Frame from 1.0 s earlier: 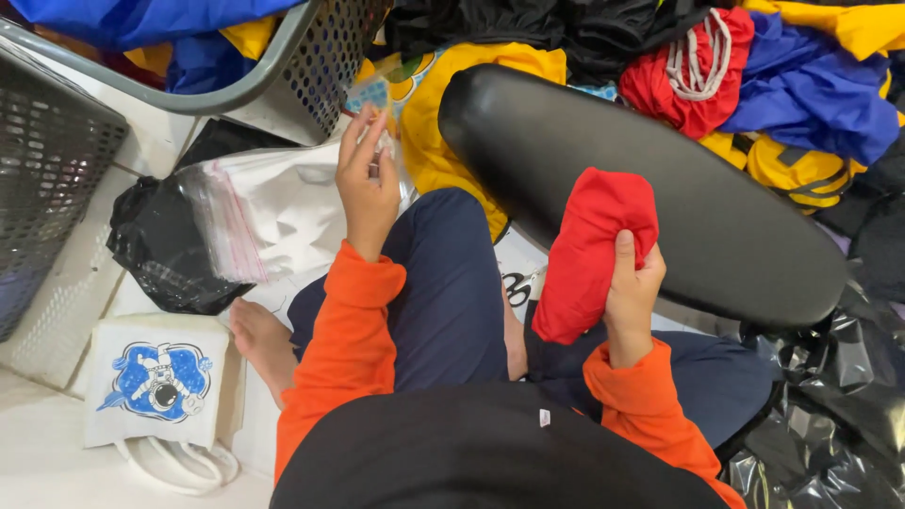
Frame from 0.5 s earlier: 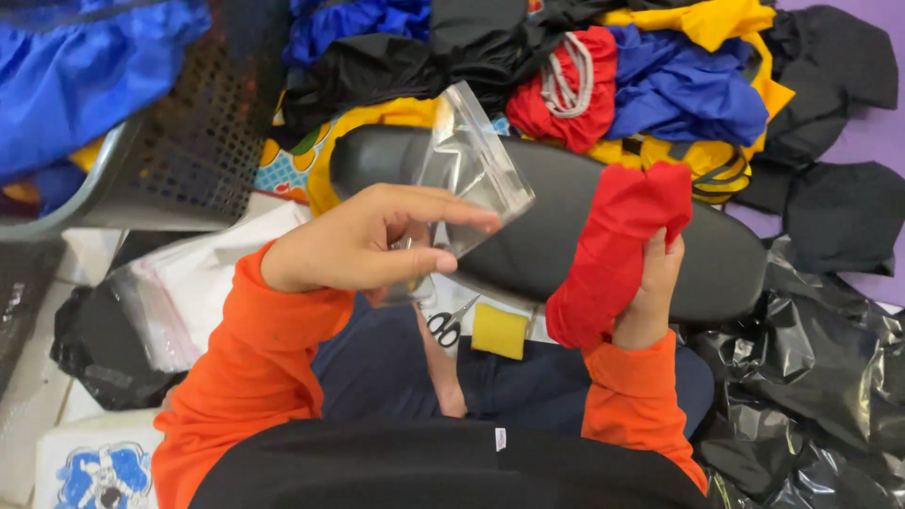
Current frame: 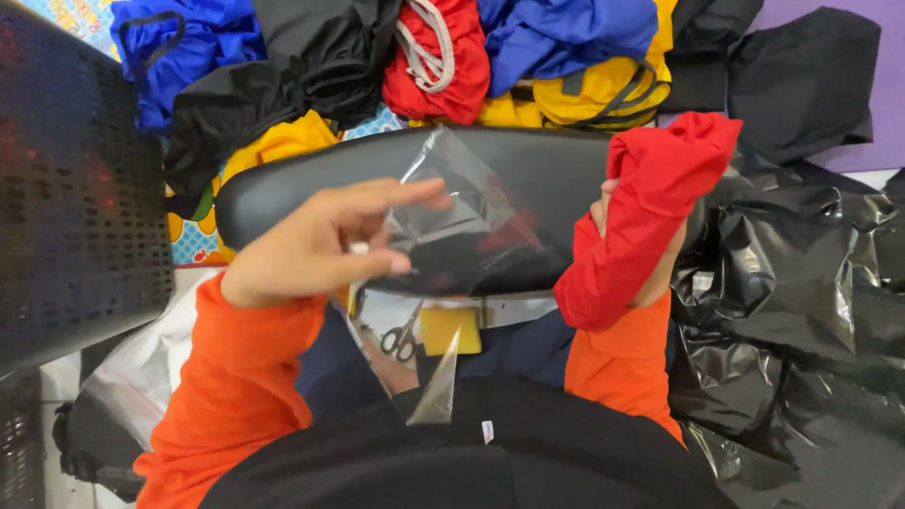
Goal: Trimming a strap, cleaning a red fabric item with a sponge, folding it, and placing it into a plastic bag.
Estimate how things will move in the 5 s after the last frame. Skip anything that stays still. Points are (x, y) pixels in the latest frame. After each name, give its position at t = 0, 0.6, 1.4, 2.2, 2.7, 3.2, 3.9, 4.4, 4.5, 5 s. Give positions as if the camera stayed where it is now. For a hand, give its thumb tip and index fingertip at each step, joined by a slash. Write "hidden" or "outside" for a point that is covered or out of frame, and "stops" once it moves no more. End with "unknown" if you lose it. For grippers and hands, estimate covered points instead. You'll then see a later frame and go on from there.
folded red fabric item: (643, 215) (661, 165) (557, 215) (523, 245) (499, 226) (496, 246) (485, 221) (487, 178) (487, 173) (492, 162)
clear plastic bag: (438, 254) (404, 207) (403, 208) (424, 210) (432, 200) (446, 184) (435, 175) (457, 167) (459, 162) (477, 144)
left hand: (401, 269)/(436, 193) (494, 196)/(484, 153) (477, 213)/(473, 182) (526, 246)/(521, 198) (446, 260)/(419, 276) (466, 227)/(462, 222) (470, 221)/(468, 219) (495, 232)/(494, 223) (495, 230)/(493, 221) (499, 249)/(504, 231)
right hand: (668, 178)/(649, 160) (659, 144)/(651, 126) (558, 183)/(561, 151) (533, 233)/(511, 201) (511, 205)/(498, 183) (500, 224)/(493, 204) (490, 227)/(501, 169) (484, 202)/(503, 188) (478, 196)/(496, 185) (491, 196)/(501, 185)

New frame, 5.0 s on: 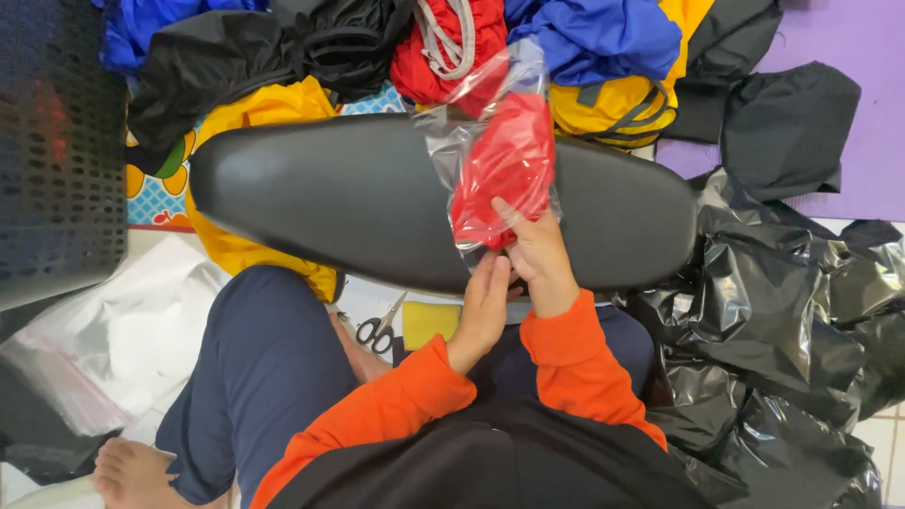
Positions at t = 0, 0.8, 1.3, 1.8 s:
folded red fabric item: (505, 170) (522, 155) (462, 202) (512, 148)
clear plastic bag: (492, 148) (521, 166) (457, 204) (512, 163)
left hand: (499, 260)/(504, 241) (502, 275)/(446, 238) (511, 275)/(521, 264) (507, 269)/(493, 242)
right hand: (499, 204)/(509, 194) (510, 212)/(515, 190) (488, 238)/(481, 217) (506, 219)/(514, 186)

